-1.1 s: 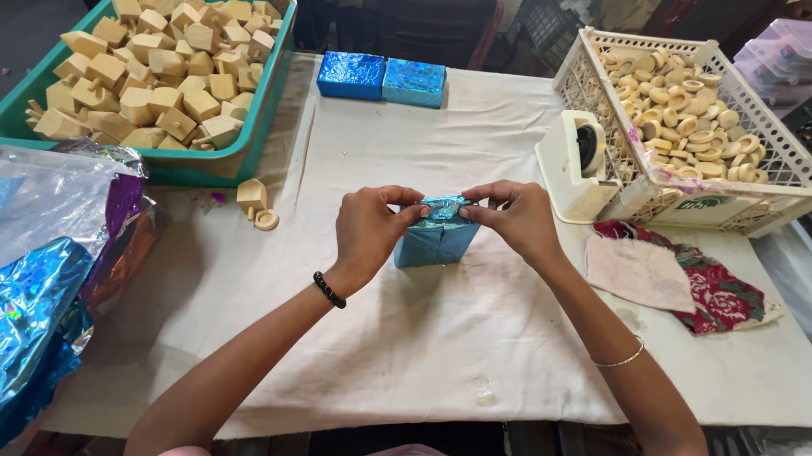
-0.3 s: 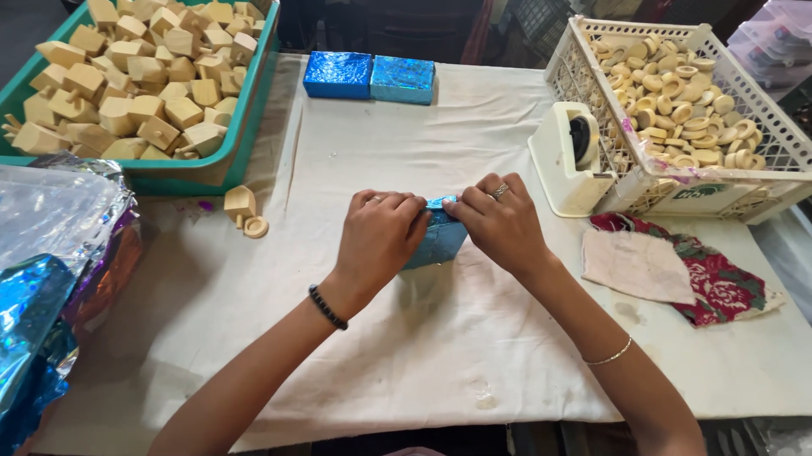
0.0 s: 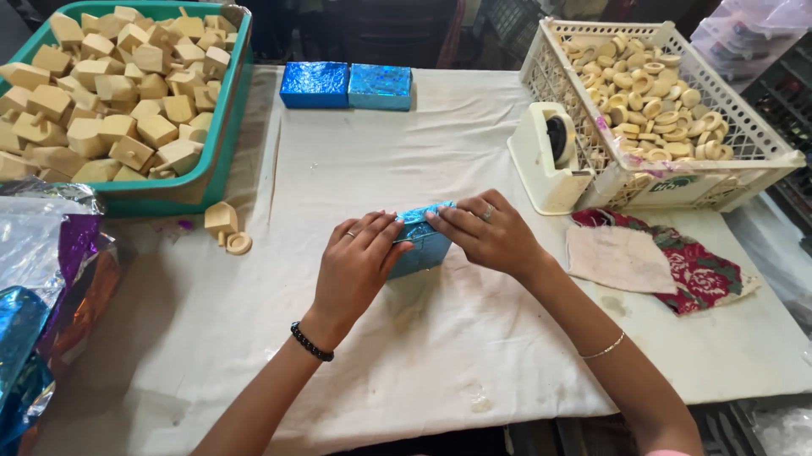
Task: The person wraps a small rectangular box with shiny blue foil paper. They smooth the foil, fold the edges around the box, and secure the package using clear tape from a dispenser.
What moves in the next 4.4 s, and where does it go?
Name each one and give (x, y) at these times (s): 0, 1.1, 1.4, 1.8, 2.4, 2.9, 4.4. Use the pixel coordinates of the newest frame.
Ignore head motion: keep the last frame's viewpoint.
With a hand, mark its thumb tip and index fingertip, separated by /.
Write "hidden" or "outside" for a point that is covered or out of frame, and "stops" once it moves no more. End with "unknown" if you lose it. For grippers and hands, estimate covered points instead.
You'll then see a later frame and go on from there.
left hand: (409, 244)/(398, 223) (396, 253)/(390, 230) (397, 252)/(391, 229) (398, 251)/(391, 230) (400, 253)/(394, 234) (404, 255)/(398, 235) (404, 273)/(395, 225)
right hand: (451, 225)/(431, 212) (584, 168)/(586, 171) (581, 188)/(587, 194) (596, 187)/(608, 191) (430, 218)/(431, 182) (423, 226)/(435, 183) (446, 244)/(435, 195)

